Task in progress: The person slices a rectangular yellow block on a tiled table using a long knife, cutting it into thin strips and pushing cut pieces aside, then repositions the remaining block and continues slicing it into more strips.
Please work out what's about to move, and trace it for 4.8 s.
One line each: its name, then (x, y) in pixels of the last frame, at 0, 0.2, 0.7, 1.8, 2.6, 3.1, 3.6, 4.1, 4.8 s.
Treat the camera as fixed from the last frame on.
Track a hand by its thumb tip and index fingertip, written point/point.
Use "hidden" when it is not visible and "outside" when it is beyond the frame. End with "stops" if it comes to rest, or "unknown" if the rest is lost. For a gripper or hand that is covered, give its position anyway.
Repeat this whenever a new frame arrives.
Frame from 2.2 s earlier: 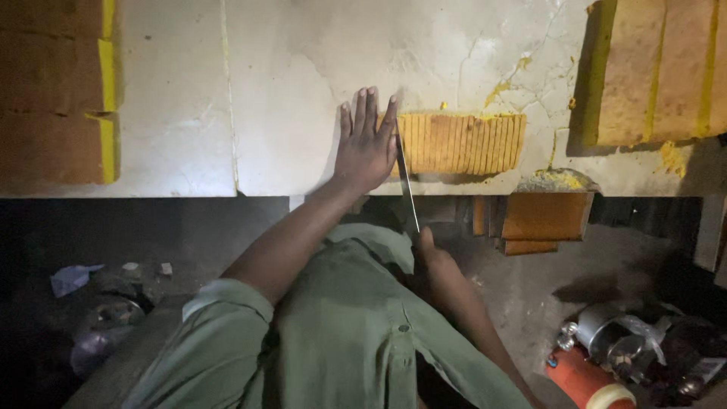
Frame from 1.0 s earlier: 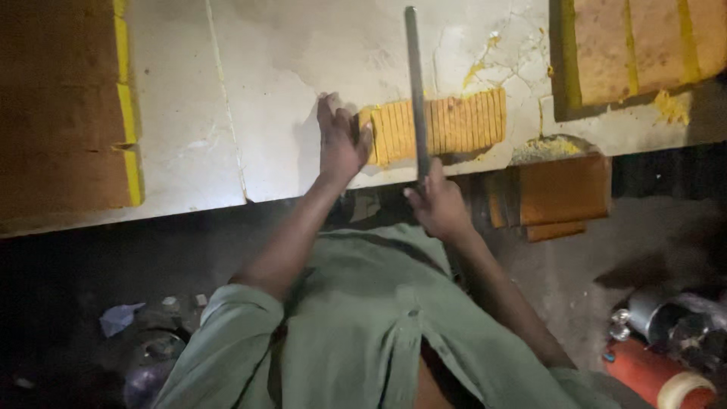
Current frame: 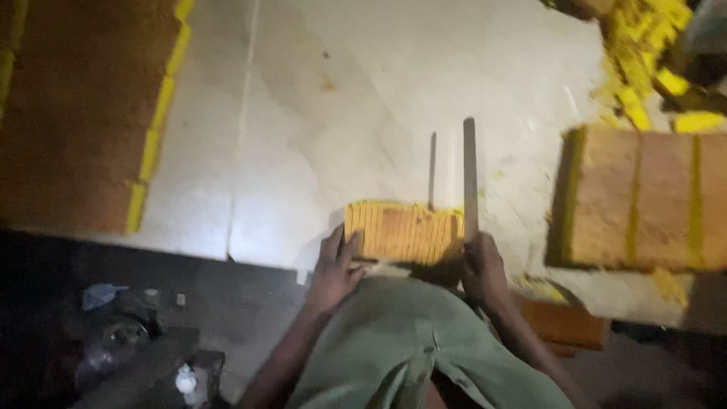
long knife: (470, 204) (442, 162) outside (568, 276) (621, 242) (499, 240) (460, 266) (466, 283) (492, 296)
sliced yellow cake block: (404, 233) (375, 193) hidden hidden hidden hidden hidden hidden hidden
brown-topped yellow cake block: (602, 198) (602, 198) (602, 198) (602, 198) (566, 209) (419, 234) (406, 244) (403, 247) (414, 251)
left hand: (365, 266)/(355, 223) (339, 223)/(328, 186) outside (502, 298)/(530, 277) (563, 176)/(584, 139) (415, 263)/(407, 207) (448, 271)/(462, 218) (462, 257)/(468, 220) (470, 269)/(482, 250)
right hand: (462, 254)/(470, 242) (436, 215)/(439, 202) (391, 24)/outside (543, 325)/(551, 318) (568, 273)/(591, 263) (477, 283)/(478, 275) (453, 315)/(463, 297) (462, 339)/(471, 315) (467, 343)/(480, 342)

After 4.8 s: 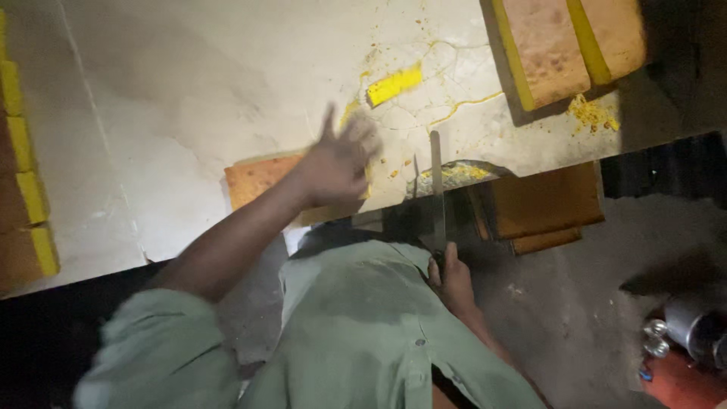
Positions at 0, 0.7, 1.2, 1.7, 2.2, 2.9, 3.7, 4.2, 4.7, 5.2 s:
long knife: (438, 204) (312, 92) (289, 51) (295, 69) (304, 99) (308, 115) (367, 175) outside (342, 213) (416, 124)
brown-topped yellow cake block: (293, 182) (285, 130) (285, 126) (286, 129) (276, 115) (275, 118) (242, 73) outside (190, 63) (312, 176)
short yellow cake trimming: (394, 85) (394, 76) (394, 76) (394, 76) (394, 76) (394, 76) (394, 76) outside hidden hidden
long yellow cake trimming: hidden hidden hidden hidden (318, 82) (318, 82) (329, 81) outside outside hidden
left hand: (369, 180)/(374, 156) (295, 79)/(283, 35) (289, 73)/(283, 38) (296, 78)/(282, 39) (299, 157)/(295, 121) (301, 154)/(289, 117) (281, 145)/(276, 117) (236, 30)/outside (251, 70)/outside (358, 196)/(352, 135)
right hand: (430, 260)/(442, 253) (322, 144)/(333, 120) (286, 112)/(304, 90) (306, 132)/(316, 110) (307, 156)/(324, 136) (323, 171)/(329, 149) (379, 220)/(391, 208) outside (399, 217)/(391, 200) (429, 185)/(440, 165)

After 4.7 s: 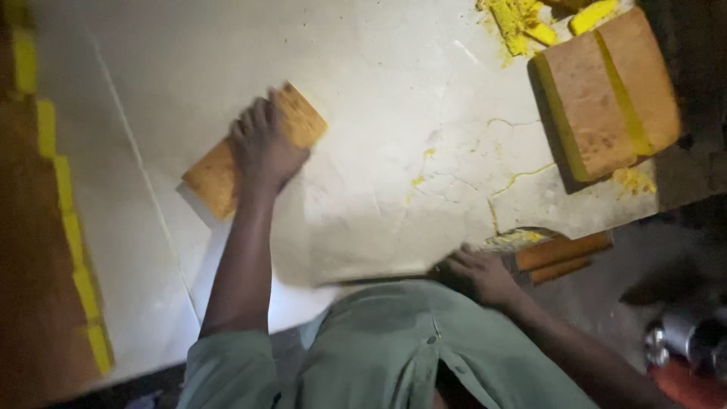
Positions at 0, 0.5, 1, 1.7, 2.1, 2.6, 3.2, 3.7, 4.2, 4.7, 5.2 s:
long knife: (398, 277) (467, 191) (441, 220) (443, 242) (431, 221) (452, 271) (446, 269) (415, 205) (420, 216) (428, 257) (440, 279)
brown-topped yellow cake block: (254, 150) (378, 252) (376, 254) (377, 259) (378, 256) (377, 255) (377, 252) stops
left hand: (308, 150)/(268, 87) (420, 265)/(416, 211) (431, 237)/(421, 202) (434, 237)/(420, 204) (433, 235)/(421, 203) (428, 240)/(416, 204) (424, 238)/(410, 206) (420, 234)/(404, 205) (418, 237)/(403, 204) (415, 243)/(399, 208) (410, 243)/(395, 210)
right hand: (457, 280)/(445, 262) (483, 248)/(491, 227) (452, 274)/(459, 261) (470, 305)/(470, 282) (452, 281)/(454, 257) (475, 330)/(475, 299) (467, 326)/(466, 297) (437, 266)/(442, 232) (441, 277)/(441, 249) (446, 318)/(449, 282) (450, 352)/(466, 316)

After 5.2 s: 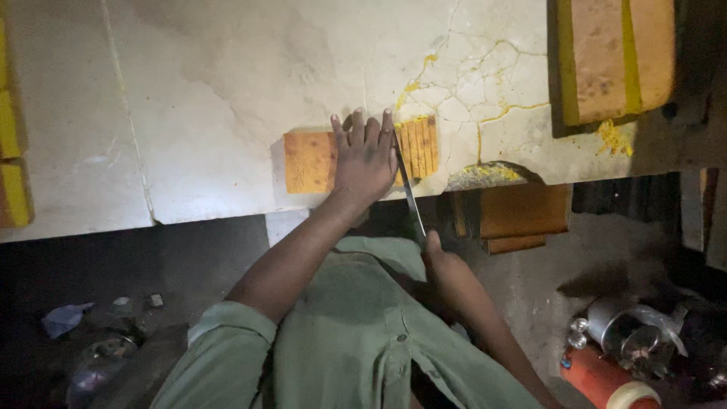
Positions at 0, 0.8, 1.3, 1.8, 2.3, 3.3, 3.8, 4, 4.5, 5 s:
long knife: (412, 204) (394, 174) (402, 202) (384, 150) (375, 121) (382, 180) (381, 200) (371, 171) (379, 204) (357, 153)
left hand: (392, 154)/(384, 113) (386, 155)/(375, 115) (381, 156)/(373, 116) (375, 151)/(365, 111) (370, 147)/(360, 107) (364, 155)/(353, 115) (361, 154)/(349, 114) (360, 155)/(347, 114) (354, 154)/(343, 115) (348, 154)/(336, 113)
right hand: (407, 276)/(430, 245) (404, 236)/(410, 215) (394, 259)/(410, 238) (391, 218)/(402, 188) (378, 195)/(392, 156) (395, 240)/(402, 233) (387, 260)/(396, 235) (380, 222)/(382, 210) (377, 258)/(393, 243) (370, 224)/(378, 188)

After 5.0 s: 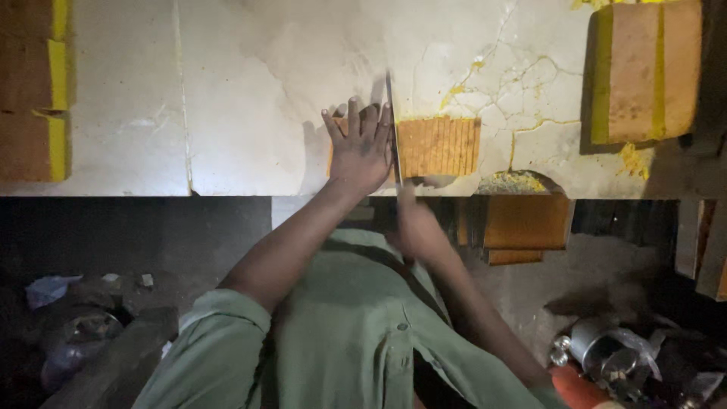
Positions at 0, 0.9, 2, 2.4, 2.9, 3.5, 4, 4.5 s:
long knife: (395, 148) (389, 178) (380, 154) (379, 130) (375, 169) (374, 175) (378, 200) (356, 120)
left hand: (387, 148)/(382, 107) (380, 147)/(373, 107) (371, 145)/(366, 104) (370, 136)/(362, 98) (368, 143)/(359, 105) (363, 143)/(354, 104) (359, 143)/(354, 103) (352, 140)/(347, 99)
right hand: (400, 218)/(411, 185) (392, 253)/(404, 212) (374, 229)/(385, 200) (373, 202)/(388, 169) (381, 230)/(390, 205) (378, 226)/(386, 234) (378, 244)/(379, 244) (353, 199)/(366, 171)

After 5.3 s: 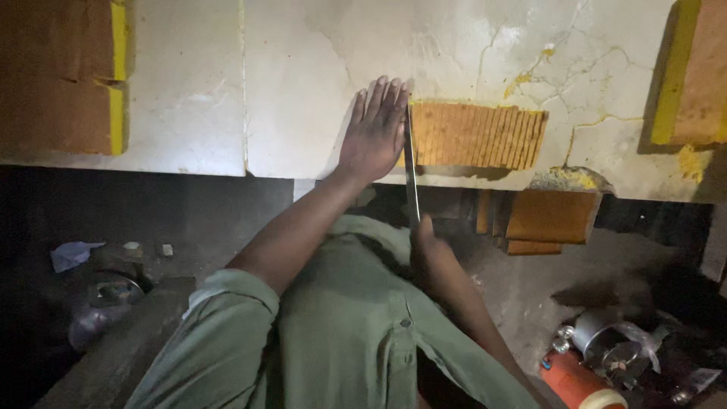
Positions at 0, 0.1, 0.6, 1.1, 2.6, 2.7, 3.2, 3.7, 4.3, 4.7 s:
long knife: (411, 184) (408, 180) (408, 103) (397, 166) (528, 80) (519, 71) outside (470, 24) (544, 154) (645, 163)
brown-topped yellow cake block: (465, 134) (466, 134) (469, 135) (467, 137) (463, 131) (449, 124) outside outside hidden hidden
thin yellow cake end slice: hidden hidden hidden (392, 124) outside outside outside outside hidden hidden
left hand: (400, 127)/(401, 86) (401, 129)/(402, 88) (388, 126)/(383, 90) (389, 126)/(392, 89) (421, 170)/(392, 107) (397, 169)/(374, 119) outside (339, 42)/outside (500, 169)/(497, 128) (603, 105)/(622, 90)
right hand: (408, 235)/(420, 204) (391, 261)/(414, 221) (388, 183)/(410, 154) (386, 238)/(402, 221) (516, 144)/(525, 129) (507, 129)/(517, 118) outside (513, 50)/(508, 45) (564, 187)/(565, 189) (609, 207)/(609, 210)

